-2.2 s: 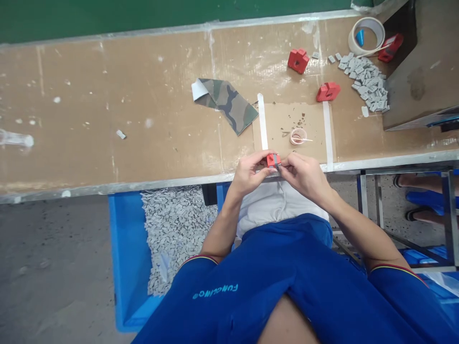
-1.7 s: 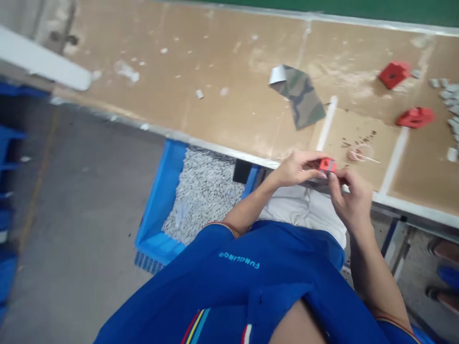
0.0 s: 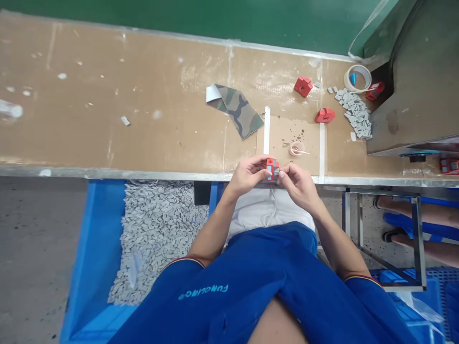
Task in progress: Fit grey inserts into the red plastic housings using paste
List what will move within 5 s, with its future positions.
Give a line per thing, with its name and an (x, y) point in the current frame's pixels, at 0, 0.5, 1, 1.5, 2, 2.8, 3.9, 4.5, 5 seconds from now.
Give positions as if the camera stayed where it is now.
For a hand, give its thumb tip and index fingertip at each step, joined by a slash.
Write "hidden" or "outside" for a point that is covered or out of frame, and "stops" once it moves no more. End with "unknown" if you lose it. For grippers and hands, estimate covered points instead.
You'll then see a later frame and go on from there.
red plastic housing: (273, 169) (272, 168) (375, 180) (414, 171) (444, 165) stops
red plastic housing: (303, 86) (303, 86) (303, 86) (303, 86) (291, 91) (271, 161) (277, 168) stops
thin white applicator stick: (301, 151) (301, 151) (301, 151) (301, 151) (301, 151) (304, 145) (290, 163) (306, 151) (300, 150)
left hand: (275, 174)/(275, 162) (274, 173)/(270, 163) (263, 157)/(262, 153) (296, 98)/(293, 88) (303, 88)/(298, 87) (275, 171)/(273, 157) (279, 174)/(280, 164) (279, 174)/(278, 163) (278, 173)/(275, 163)
right hand: (277, 172)/(279, 179) (276, 174)/(280, 182) (366, 188)/(365, 193) (444, 160)/(439, 164) (377, 186)/(373, 185) (305, 143)/(304, 146) (294, 162)/(297, 166) (313, 151)/(311, 155) (348, 141)/(349, 133)

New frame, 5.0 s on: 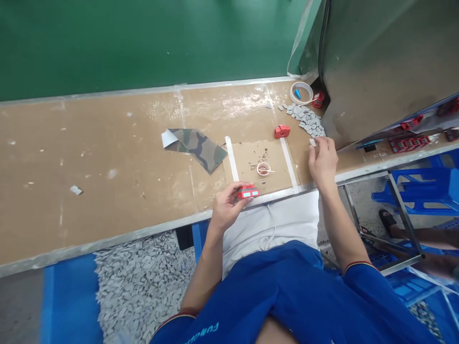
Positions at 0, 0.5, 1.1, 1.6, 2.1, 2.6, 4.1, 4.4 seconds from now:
small grey insert: hidden hidden hidden hidden hidden (263, 192) (254, 197) (254, 196)
right hand: (309, 148)/(308, 141) (316, 142)/(313, 141) (312, 151)/(308, 150) (312, 140)/(309, 140) (315, 154)/(312, 153) (266, 191)/(264, 190) (255, 200)/(252, 201) (256, 200)/(254, 206)

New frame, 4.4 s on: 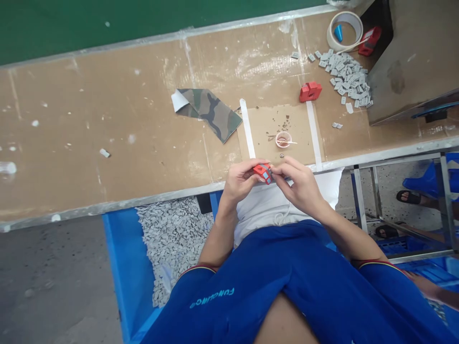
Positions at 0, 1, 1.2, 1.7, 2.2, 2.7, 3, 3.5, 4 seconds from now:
left hand: (267, 176)/(268, 164) (267, 180)/(269, 162) (268, 181)/(269, 161) (267, 180)/(269, 162) (267, 179)/(269, 160) (264, 176)/(268, 160) (265, 177)/(269, 161) (255, 166)/(265, 158) (262, 172)/(265, 163)
right hand: (273, 173)/(270, 180) (268, 171)/(267, 175) (270, 173)/(268, 176) (272, 175)/(276, 181) (270, 175)/(276, 180) (269, 174)/(274, 180) (269, 173)/(271, 180) (262, 170)/(267, 179) (263, 178)/(269, 181)

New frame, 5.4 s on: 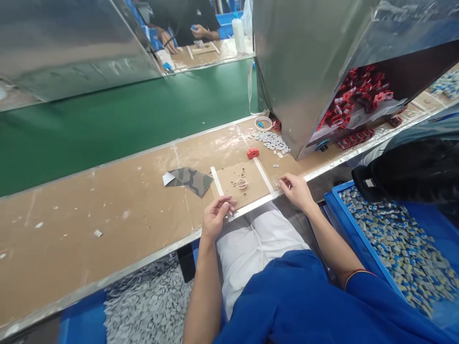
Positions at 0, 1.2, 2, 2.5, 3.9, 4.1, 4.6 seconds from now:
red plastic housing: (252, 153) (255, 196) (263, 199) (268, 204) (271, 208) (276, 202) (282, 194)
left hand: (229, 203)/(231, 198) (257, 206)/(249, 186) (266, 209)/(258, 189) (266, 211)/(258, 195) (285, 218)/(272, 200) (284, 213)/(274, 196) (272, 205)/(270, 189)
right hand: (280, 181)/(278, 183) (250, 201)/(250, 188) (260, 204)/(263, 196) (265, 205)/(271, 195) (273, 215)/(272, 200) (272, 210)/(273, 195) (279, 199)/(281, 190)

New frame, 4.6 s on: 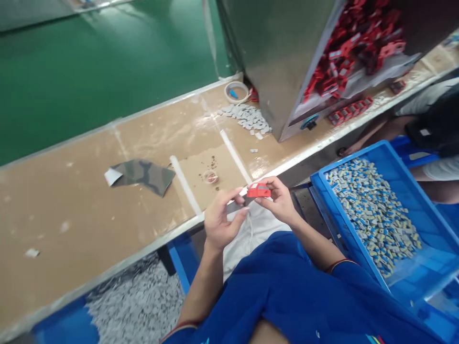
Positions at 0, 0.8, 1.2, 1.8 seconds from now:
red plastic housing: (259, 192) (325, 128) (329, 122) (331, 122)
left hand: (246, 207)/(242, 189) (234, 194)/(234, 190) (232, 193)/(232, 189) (231, 192)/(229, 189)
right hand: (256, 197)/(259, 185) (319, 131)/(321, 128) (311, 133)/(308, 132) (315, 140)/(310, 141)

